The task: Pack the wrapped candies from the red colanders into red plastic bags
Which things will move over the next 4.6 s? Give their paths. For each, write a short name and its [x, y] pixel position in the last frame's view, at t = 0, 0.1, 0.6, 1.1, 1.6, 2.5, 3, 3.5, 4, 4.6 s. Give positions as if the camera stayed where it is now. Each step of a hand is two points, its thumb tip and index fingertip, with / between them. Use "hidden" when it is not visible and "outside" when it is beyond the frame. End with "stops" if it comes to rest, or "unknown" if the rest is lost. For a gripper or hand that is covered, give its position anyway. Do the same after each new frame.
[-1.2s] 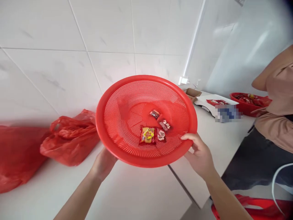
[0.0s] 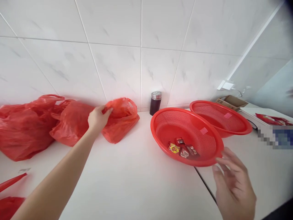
red plastic bag: [112, 109] [106, 97] [119, 147] [108, 162] [94, 182] [96, 185] [116, 193] [122, 182] [147, 213] [148, 182]
yellow and red candy packet: [174, 148] [174, 148] [174, 148] [174, 148] [174, 148] [174, 148] [174, 148] [174, 148] [174, 147] [173, 126]
left hand: [112, 110]/[110, 112] [102, 103]/[105, 107] [103, 153]/[113, 150] [86, 167]/[93, 163] [70, 171]/[77, 164] [63, 193]/[54, 183] [102, 181]/[106, 175] [93, 188]/[101, 168] [111, 203]/[119, 186] [125, 172]/[125, 161]
right hand: [211, 168]/[215, 159] [189, 163]/[188, 158] [131, 156]/[130, 152] [127, 159]/[124, 157] [112, 125]/[113, 120] [138, 167]/[129, 151] [141, 174]/[128, 156] [156, 188]/[144, 161] [180, 155]/[171, 138] [171, 133]/[170, 124]

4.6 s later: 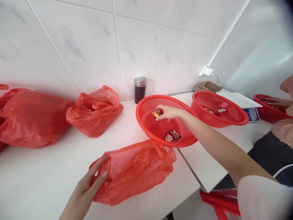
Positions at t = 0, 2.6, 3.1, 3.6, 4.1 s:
red plastic bag: [134, 171] [76, 200] [32, 208] [62, 179] [77, 154]
right hand: [156, 120]/[155, 112] [172, 108]/[159, 113] [106, 117]/[70, 126] [56, 158]/[61, 109] [101, 132]/[89, 118]

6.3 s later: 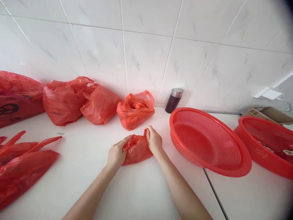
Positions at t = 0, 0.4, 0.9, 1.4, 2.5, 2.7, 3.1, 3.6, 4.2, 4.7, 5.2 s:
red plastic bag: [136, 149] [135, 142] [135, 139] [134, 139] [134, 144] [134, 145] [136, 146] [138, 151] [138, 153] [57, 179] [20, 189]
left hand: [122, 148]/[131, 136] [121, 135]/[126, 131] [122, 132]/[125, 130] [125, 128]/[126, 128] [128, 134]/[131, 133] [130, 132]/[129, 136] [129, 132]/[123, 142] [117, 151]/[121, 151] [135, 139]/[136, 137] [66, 155]/[72, 153] [8, 174]/[4, 167]
right hand: [148, 130]/[146, 130] [149, 129]/[148, 129] [148, 126]/[147, 126] [142, 129]/[143, 125] [138, 132]/[138, 128] [137, 131]/[140, 131] [143, 126]/[143, 126] [146, 124]/[144, 122] [145, 124]/[150, 116] [127, 139]/[126, 134] [125, 142]/[124, 142]

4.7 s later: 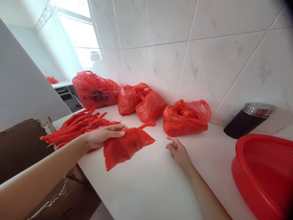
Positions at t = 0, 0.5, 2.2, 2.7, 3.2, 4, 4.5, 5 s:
red plastic colander: [268, 180] [268, 180] [268, 180] outside hidden hidden hidden hidden
red plastic colander: hidden hidden hidden outside [268, 194] outside stops
red plastic bag: [126, 145] [104, 143] hidden hidden [127, 140] stops
red plastic bag: hidden hidden hidden hidden [186, 107] [226, 159] [183, 159] [208, 207]
left hand: [126, 133]/[128, 134] [99, 132]/[98, 128] [228, 170]/[217, 162] outside [186, 117]/[186, 111] [203, 130]/[206, 138] [145, 132]/[141, 135] [174, 183]/[177, 181]
right hand: [167, 144]/[166, 139] [165, 147]/[163, 146] unknown

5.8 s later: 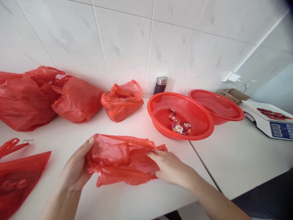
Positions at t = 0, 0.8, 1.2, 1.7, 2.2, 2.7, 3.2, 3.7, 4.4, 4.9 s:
red plastic bag: [125, 160] [136, 155] [148, 159] [153, 156] [148, 158] [148, 159] [149, 159] [149, 159] [144, 160] [147, 155]
large colorful red candy packet: [179, 128] [179, 128] [179, 128] [178, 111] [151, 154] [156, 149] stops
small red and white wrapped candies: [174, 119] [174, 119] [174, 119] [174, 119] [174, 119] [174, 119] [175, 114] [175, 111] [142, 145] [141, 149]
small orange wrapped candy: [189, 131] [189, 131] [189, 131] [189, 131] [189, 131] [189, 131] [189, 131] [189, 131] [189, 131] [183, 128]
left hand: [98, 139]/[100, 138] [105, 158]/[112, 146] [123, 156]/[126, 141] [129, 155]/[132, 146] [127, 154]/[128, 141] [130, 156]/[127, 141] unknown
right hand: [156, 172]/[147, 161] [157, 164]/[148, 142] [174, 124]/[171, 117] [176, 111]/[179, 105] [149, 151]/[151, 141] [172, 121]/[168, 113] [174, 119]/[175, 106] [171, 117]/[169, 111] [147, 150]/[137, 143] [186, 135]/[183, 131]

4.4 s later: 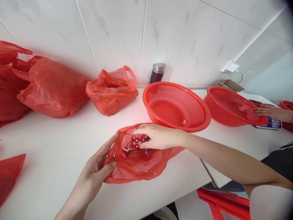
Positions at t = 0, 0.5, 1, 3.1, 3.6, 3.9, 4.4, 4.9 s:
red plastic bag: [140, 159] [143, 154] [142, 153] [119, 164] [102, 184] [99, 141] [92, 193] [88, 156]
small orange wrapped candy: [185, 122] [179, 121] [156, 109] hidden hidden hidden hidden hidden
left hand: [118, 156]/[117, 134] [116, 147]/[109, 132] [112, 158]/[108, 162] [53, 164]/[57, 142] unknown
right hand: [142, 148]/[131, 140] [183, 128]/[179, 123] [165, 118]/[168, 118] [177, 152]/[178, 150] [247, 59]/[205, 73] [219, 46]/[182, 69] unknown

